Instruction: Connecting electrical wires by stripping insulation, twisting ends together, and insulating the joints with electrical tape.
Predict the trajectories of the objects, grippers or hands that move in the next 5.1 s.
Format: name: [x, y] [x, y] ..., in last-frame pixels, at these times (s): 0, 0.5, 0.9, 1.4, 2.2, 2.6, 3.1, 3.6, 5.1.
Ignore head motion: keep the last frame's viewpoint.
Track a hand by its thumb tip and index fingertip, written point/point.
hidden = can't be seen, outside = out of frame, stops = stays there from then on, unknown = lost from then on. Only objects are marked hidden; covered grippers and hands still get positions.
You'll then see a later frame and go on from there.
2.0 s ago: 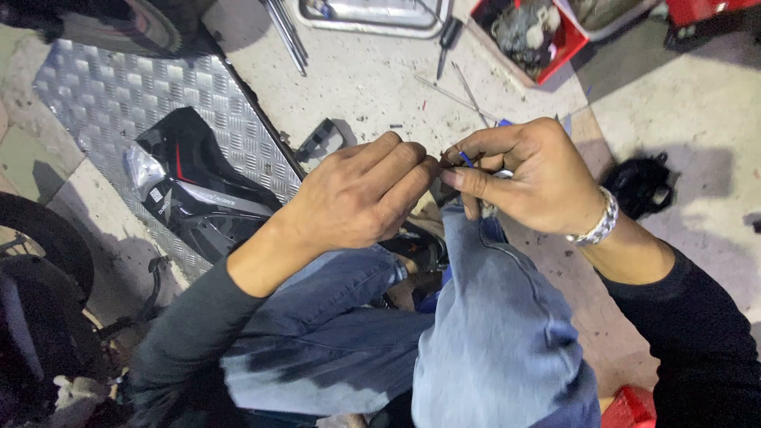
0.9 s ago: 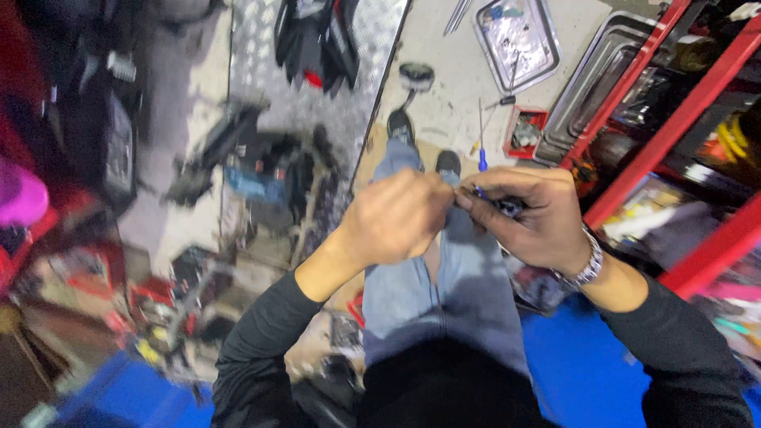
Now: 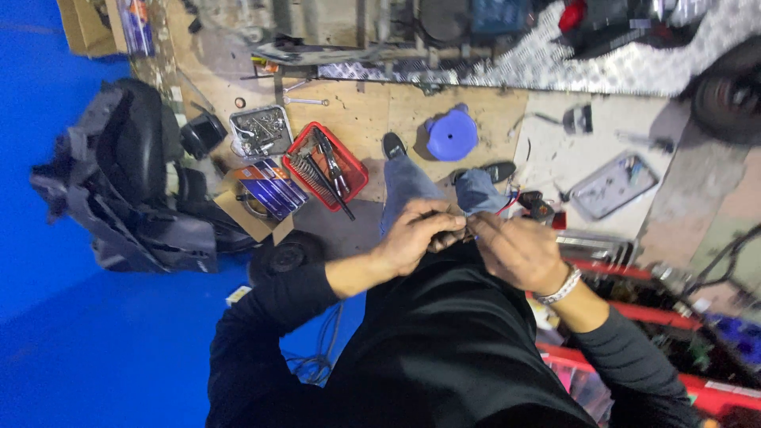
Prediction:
red and blue wire harness with black socket: [468, 228] [259, 187] [153, 191] [54, 126] [169, 69] [226, 66] [164, 57] [230, 115] [591, 219]
roll of black electrical tape: hidden hidden hidden hidden hidden hidden [138, 56] [196, 97] [586, 211]
left hand: [462, 219]/[461, 224] [229, 191]/[240, 198] [130, 202]/[151, 207] [8, 133]/[52, 143] [209, 101]/[212, 97] [262, 103]/[266, 108] [141, 47]/[144, 41] [200, 108]/[200, 87] [580, 219]/[584, 218]
right hand: [483, 243]/[473, 227] [249, 190]/[250, 186] [134, 199]/[147, 204] [44, 128]/[48, 133] [163, 71]/[164, 70] [217, 65]/[218, 62] [168, 52]/[175, 51] [231, 123]/[254, 98] [607, 218]/[606, 216]

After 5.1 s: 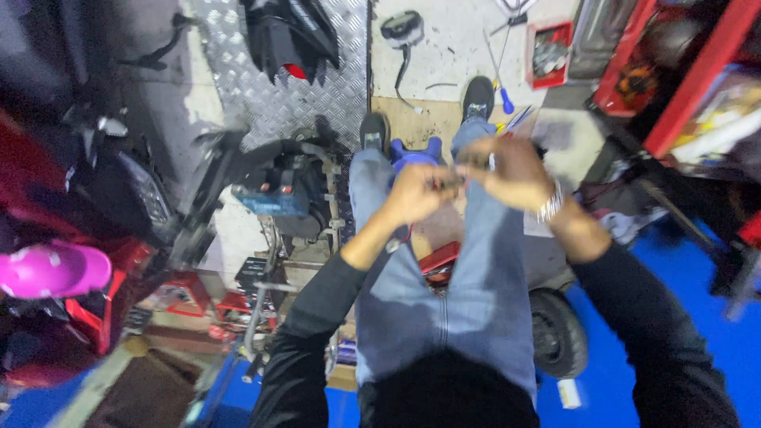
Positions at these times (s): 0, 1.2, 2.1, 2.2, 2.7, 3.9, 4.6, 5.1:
red and blue wire harness with black socket: [461, 176] [478, 49] [478, 49] [478, 49] [478, 49] [478, 49] [464, 50] [466, 56]
roll of black electrical tape: [449, 182] [497, 47] [511, 85] [512, 88] [505, 71] [494, 76] [492, 76] [472, 65]
left hand: [458, 194]/[460, 185] [447, 88]/[458, 90] [495, 93]/[502, 81] [497, 98]/[504, 83] [493, 77]/[495, 73] [483, 91]/[487, 82] [469, 52]/[465, 45] [464, 62]/[469, 52]
right hand: [457, 168]/[459, 157] [490, 58]/[503, 45] [492, 90]/[504, 92] [496, 93]/[507, 92] [494, 81]/[497, 79] [486, 85]/[490, 81] [489, 80]/[486, 75] [472, 69]/[467, 68]

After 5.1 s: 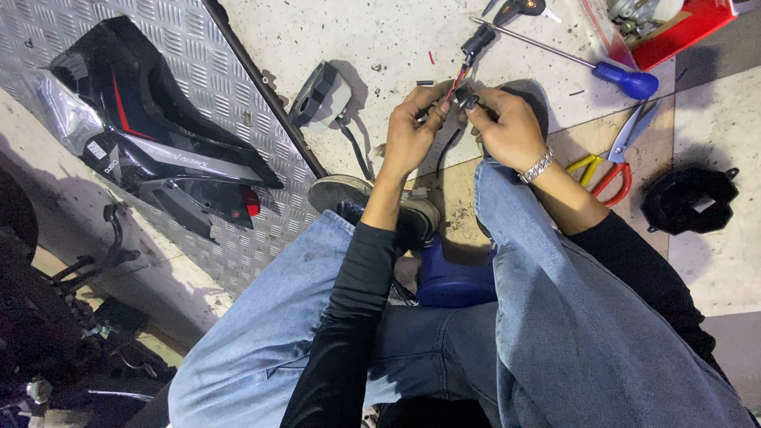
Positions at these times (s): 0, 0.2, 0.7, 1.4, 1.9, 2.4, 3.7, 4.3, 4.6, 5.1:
red and blue wire harness with black socket: [453, 87] [449, 86] [452, 95] [443, 107] [438, 102] [438, 87] [450, 96] [452, 106] [446, 107] [442, 101]
roll of black electrical tape: [467, 101] [457, 101] [456, 111] [457, 90] [427, 83] [425, 76] [438, 74] [453, 104] [454, 84] [460, 115]
grey and black instrument housing with cable: [320, 95] [320, 95] [320, 95] [320, 96] [322, 94] [327, 96] [339, 91] [339, 90] [334, 87] [344, 89]
left hand: [448, 104]/[451, 82] [438, 102]/[443, 84] [446, 110]/[449, 96] [438, 112]/[426, 126] [428, 109]/[426, 108] [426, 101]/[420, 86] [443, 111]/[421, 86] [446, 119]/[438, 108] [446, 112]/[435, 108] [434, 108]/[444, 94]
right hand: [470, 109]/[460, 110] [469, 110]/[457, 110] [454, 102]/[455, 107] [453, 102]/[454, 75] [445, 112]/[441, 105] [440, 89]/[448, 87] [459, 93]/[481, 86] [462, 108]/[461, 90] [442, 90]/[453, 40] [463, 99]/[452, 86]

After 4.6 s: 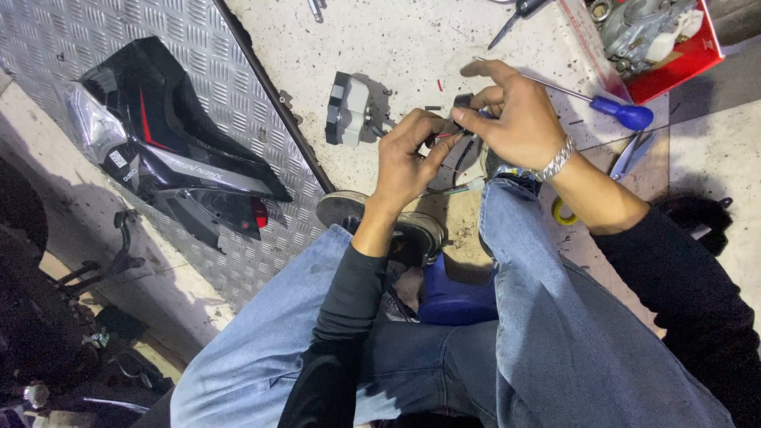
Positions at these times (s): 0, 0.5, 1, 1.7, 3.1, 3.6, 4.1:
red and blue wire harness with black socket: [455, 131] [451, 125] [460, 126] [458, 123] [458, 118] [457, 135] [461, 113]
roll of black electrical tape: [464, 111] [469, 139] [468, 147] [460, 95] [462, 85] [485, 151] [469, 114]
left hand: [457, 135]/[446, 131] [445, 131]/[455, 119] [456, 137]/[442, 128] [453, 129]/[441, 137] [452, 116]/[433, 138] [462, 138]/[460, 133] [451, 125]/[452, 111]
right hand: [453, 115]/[464, 71] [473, 124]/[463, 112] [459, 123]/[461, 106] [464, 103]/[479, 58] [467, 101]/[480, 53] [466, 137]/[473, 123] [460, 93]/[476, 68]

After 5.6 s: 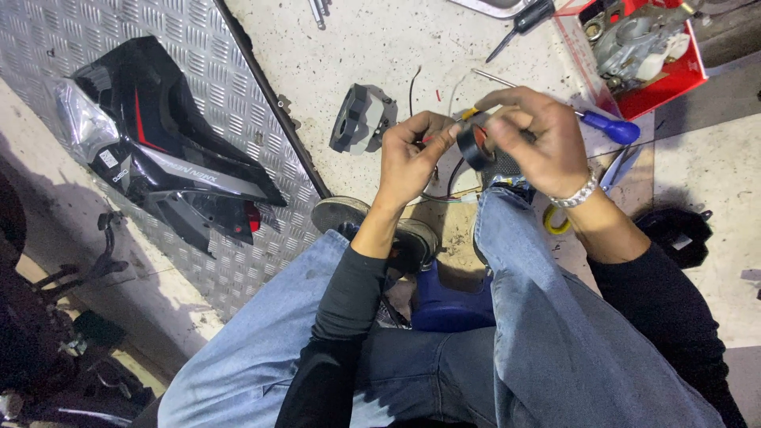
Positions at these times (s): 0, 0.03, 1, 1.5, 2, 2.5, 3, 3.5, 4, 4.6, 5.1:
red and blue wire harness with black socket: [452, 131] [453, 130] [464, 133] [462, 133] [470, 136] [452, 152] [464, 137] [462, 144] [473, 142] [459, 145] [468, 141]
roll of black electrical tape: [477, 145] [478, 150] [457, 119] [451, 100] [450, 160] [440, 179] [449, 118] [459, 113] [455, 172] [440, 142] [448, 117]
left hand: [458, 129]/[449, 141] [460, 131]/[455, 139] [464, 142]/[455, 130] [462, 136]/[453, 126] [444, 156]/[458, 129] [459, 166]/[456, 142] [461, 145]/[449, 117] [469, 162]/[447, 100] [430, 163]/[455, 152] [458, 162]/[456, 138] [450, 143]/[443, 133]
right hand: [488, 127]/[480, 107] [481, 131]/[479, 111] [480, 138]/[475, 125] [465, 138]/[472, 129] [471, 138]/[469, 123] [474, 147]/[463, 142] [469, 140]/[475, 135] [472, 144]/[479, 139] [479, 144]/[481, 140] [474, 152]/[474, 139] [467, 144]/[473, 142]

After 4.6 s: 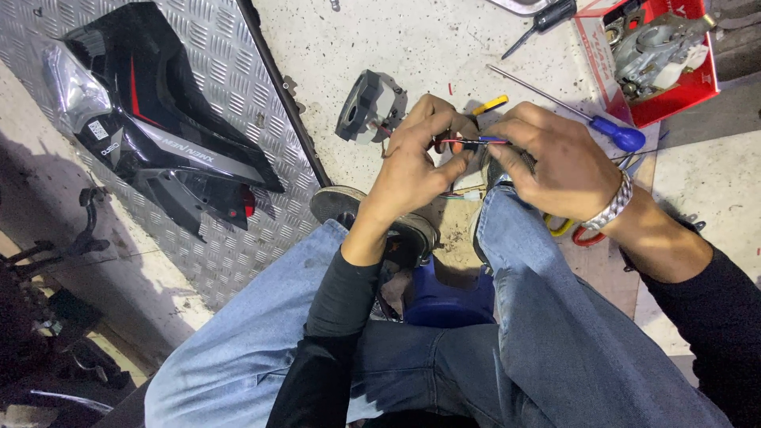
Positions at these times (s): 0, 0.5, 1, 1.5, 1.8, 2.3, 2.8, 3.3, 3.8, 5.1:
red and blue wire harness with black socket: [476, 140] [485, 137] [476, 150] [483, 145] [487, 152] [474, 158] [483, 154] [487, 152] [492, 144] [480, 154]
roll of black electrical tape: [458, 137] [467, 111] [470, 161] [474, 119] [460, 138] [449, 187] [455, 138] [475, 126] [477, 159] [459, 135]
left hand: [474, 158]/[474, 133] [467, 138]/[462, 127] [460, 165]/[475, 135] [475, 146]/[441, 88] [487, 181]/[471, 102] [477, 177]/[478, 149] [477, 155]/[478, 137] [474, 154]/[451, 96] [488, 170]/[485, 147] [462, 138]/[459, 135]
right hand: [490, 149]/[491, 136] [485, 141]/[490, 139] [489, 152]/[487, 145] [484, 147]/[489, 147] [485, 151]/[487, 149] [488, 161]/[485, 157] [480, 157]/[486, 152] [483, 150]/[486, 152] [488, 147]/[492, 142] [490, 198]/[489, 192]

